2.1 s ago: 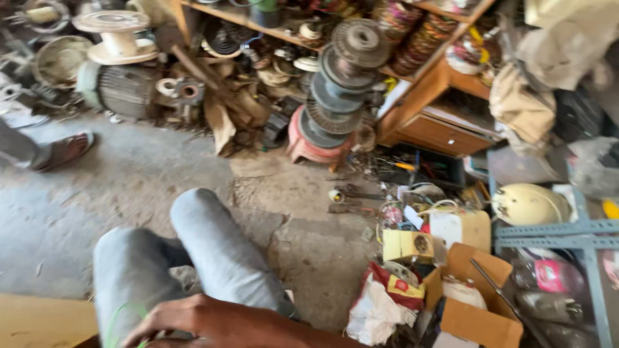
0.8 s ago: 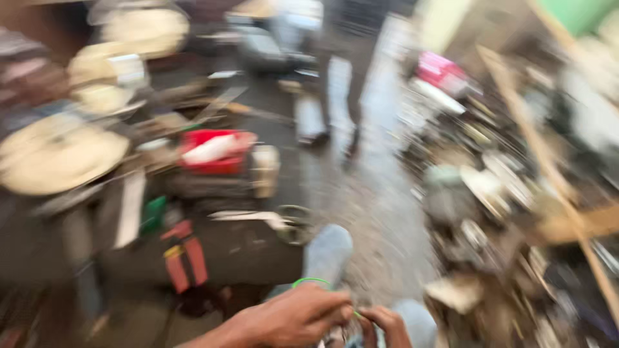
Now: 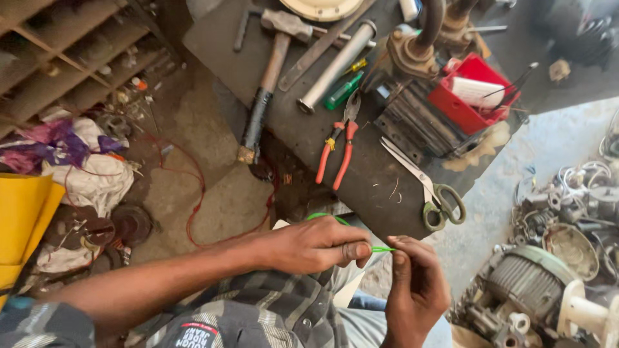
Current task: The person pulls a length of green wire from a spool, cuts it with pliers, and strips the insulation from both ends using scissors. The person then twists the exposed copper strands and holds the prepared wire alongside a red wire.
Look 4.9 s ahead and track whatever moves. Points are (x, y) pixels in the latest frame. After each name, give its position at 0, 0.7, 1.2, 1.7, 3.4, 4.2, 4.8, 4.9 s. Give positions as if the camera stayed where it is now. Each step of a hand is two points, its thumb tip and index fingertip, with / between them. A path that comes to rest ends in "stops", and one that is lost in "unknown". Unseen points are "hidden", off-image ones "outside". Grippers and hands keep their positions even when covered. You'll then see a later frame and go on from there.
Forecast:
green insulated wire: (353, 240) (300, 195) (251, 184) (246, 187) (243, 170) (248, 64) (305, 134) (316, 139)
small tape roll: hidden hidden hidden hidden (235, 153) (334, 55) (324, 70) (324, 70)
left hand: (365, 252)/(357, 264) (335, 212)/(333, 223) (277, 211)/(278, 208) (251, 186)/(252, 184) (243, 175)/(239, 155) (315, 77)/(313, 69) (356, 149)/(373, 115) (380, 168)/(403, 127)
right hand: (397, 255)/(398, 249) (352, 223)/(353, 211) (285, 179)/(289, 162) (269, 155)/(271, 134) (268, 123)/(272, 64) (302, 173)/(300, 133) (446, 212)/(451, 189) (443, 220)/(447, 198)

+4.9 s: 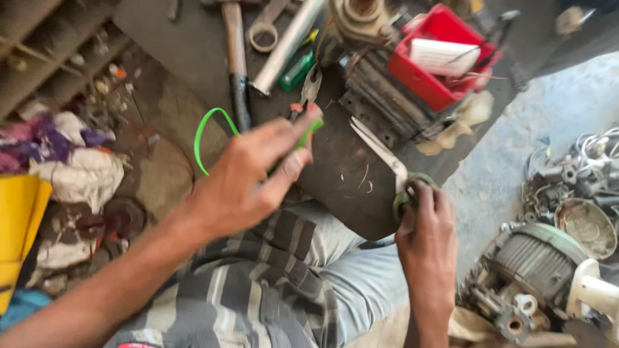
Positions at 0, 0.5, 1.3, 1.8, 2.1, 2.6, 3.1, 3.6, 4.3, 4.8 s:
green insulated wire: (208, 126) (318, 297) (334, 264) (324, 227) (327, 196) (324, 186) (347, 177) (334, 192) (331, 206) (312, 202)
scissors with olive green handles: (400, 174) (381, 237) (377, 235) (374, 231) (358, 210) (349, 199) (356, 207) (348, 215) stops
left hand: (302, 157)/(324, 103) (361, 202)/(361, 199) (373, 215)/(378, 208) (359, 185)/(362, 180) (348, 172)/(352, 168) (334, 171)/(339, 157) (339, 188)/(345, 172) (333, 185)/(334, 175) (334, 195)/(336, 183) (333, 171)/(336, 171)
right hand: (408, 209)/(413, 183) (358, 270)/(391, 245) (339, 279)/(387, 248) (327, 266)/(379, 231) (311, 241)/(367, 214) (301, 225)/(355, 202) (311, 224)/(362, 210) (310, 228)/(358, 218) (326, 227)/(356, 226) (293, 247)/(356, 220)

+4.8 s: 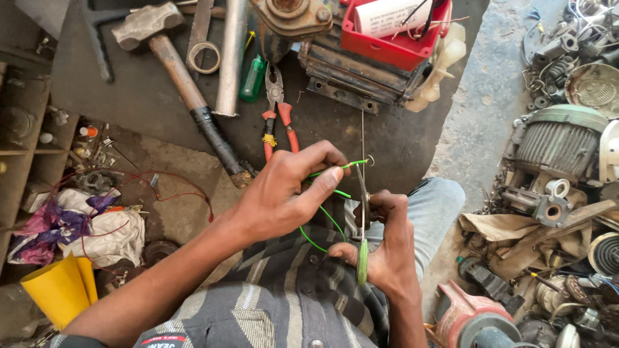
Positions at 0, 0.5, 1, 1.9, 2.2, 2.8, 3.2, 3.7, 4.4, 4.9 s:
green insulated wire: (329, 208) (334, 203) (341, 204) (337, 184) (339, 194) (349, 190) (351, 191) (354, 182) (354, 188) (345, 199)
scissors with olive green handles: (364, 198) (369, 205) (376, 206) (371, 191) (374, 190) (382, 192) (384, 189) (377, 187) (371, 188) (373, 191)
left hand: (337, 173)/(339, 168) (346, 184)/(351, 177) (360, 189)/(368, 174) (346, 166)/(348, 164) (338, 151)/(346, 151) (361, 171)/(368, 167) (365, 175)/(370, 173) (363, 175)/(365, 172) (351, 168)/(359, 169) (353, 180)/(357, 180)
right hand: (328, 251)/(374, 199) (352, 228)/(373, 212) (371, 235)/(396, 196) (335, 228)/(372, 169) (344, 214)/(375, 172) (348, 217)/(384, 173) (348, 216)/(385, 169) (343, 212)/(380, 167) (348, 203)/(380, 174) (324, 221)/(379, 166)

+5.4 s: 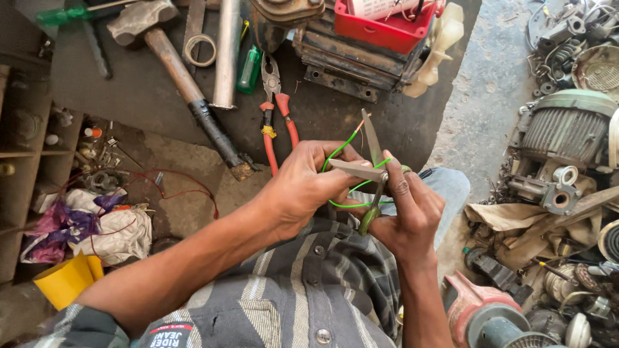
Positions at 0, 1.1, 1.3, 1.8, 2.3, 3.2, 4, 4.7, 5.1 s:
green insulated wire: (350, 189) (333, 193) (338, 201) (346, 208) (349, 203) (340, 189) (320, 176) (333, 199) (357, 220)
scissors with olive green handles: (382, 177) (380, 210) (431, 190) (420, 195) (385, 207) (414, 166) (364, 127) (383, 165) (382, 187)
left hand: (366, 168)/(369, 177) (347, 166)/(354, 172) (347, 172)/(352, 176) (351, 172)/(356, 175) (365, 173)/(366, 171) (321, 162)/(332, 160) (303, 147)/(306, 144) (329, 148)/(332, 147) (355, 158)/(359, 154)
right hand: (343, 200)/(389, 153) (344, 222)/(374, 174) (398, 218)/(412, 173) (383, 212)/(399, 186) (358, 232)/(374, 201) (393, 196)/(423, 160) (385, 167)/(398, 120) (386, 205)/(396, 184) (359, 236)/(386, 202)

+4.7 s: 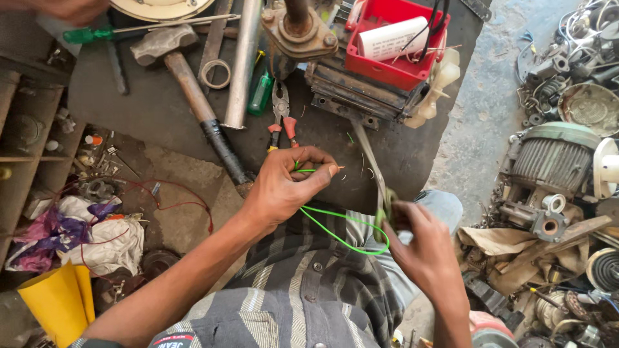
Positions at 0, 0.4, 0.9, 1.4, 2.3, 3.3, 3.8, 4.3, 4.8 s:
green insulated wire: (334, 220) (356, 242) (365, 261) (378, 272) (394, 279) (382, 230) (372, 231) (363, 230) (350, 217)
scissors with olive green handles: (381, 189) (381, 209) (382, 212) (391, 224) (509, 271) (408, 220) (403, 219) (440, 210) (429, 176)
left hand: (331, 172)/(334, 171) (357, 182)/(359, 178) (370, 198)/(374, 194) (387, 212)/(386, 206) (407, 223)/(409, 221) (390, 205)/(393, 204) (387, 205)/(396, 207) (382, 202)/(387, 204) (346, 192)/(348, 190)
right hand: (383, 227)/(393, 207) (357, 257)/(384, 224) (348, 245)/(385, 230) (357, 244)/(387, 242) (453, 257)/(469, 257) (386, 239)/(416, 242) (385, 240)/(415, 244) (409, 207)/(439, 218) (401, 199)/(434, 199)

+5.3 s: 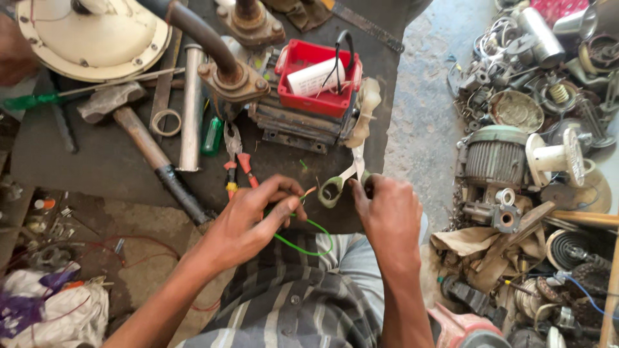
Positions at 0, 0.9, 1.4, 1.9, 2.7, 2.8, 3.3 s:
green insulated wire: (302, 232) (292, 219) (281, 195) (287, 202) (298, 185) (301, 187) (297, 182)
scissors with olive green handles: (356, 168) (342, 164) stops
left hand: (293, 201)/(295, 196) (289, 189)/(294, 180) (274, 167)/(281, 156) (280, 178)/(285, 165) (306, 159)/(309, 130) (312, 160)/(314, 133) (307, 167)/(305, 153)
right hand: (353, 182)/(369, 192) (353, 141)/(355, 130) (352, 144)/(357, 116) (359, 143)/(362, 133) (319, 167)/(323, 144) (321, 164)/(323, 145) (343, 159)/(345, 152)

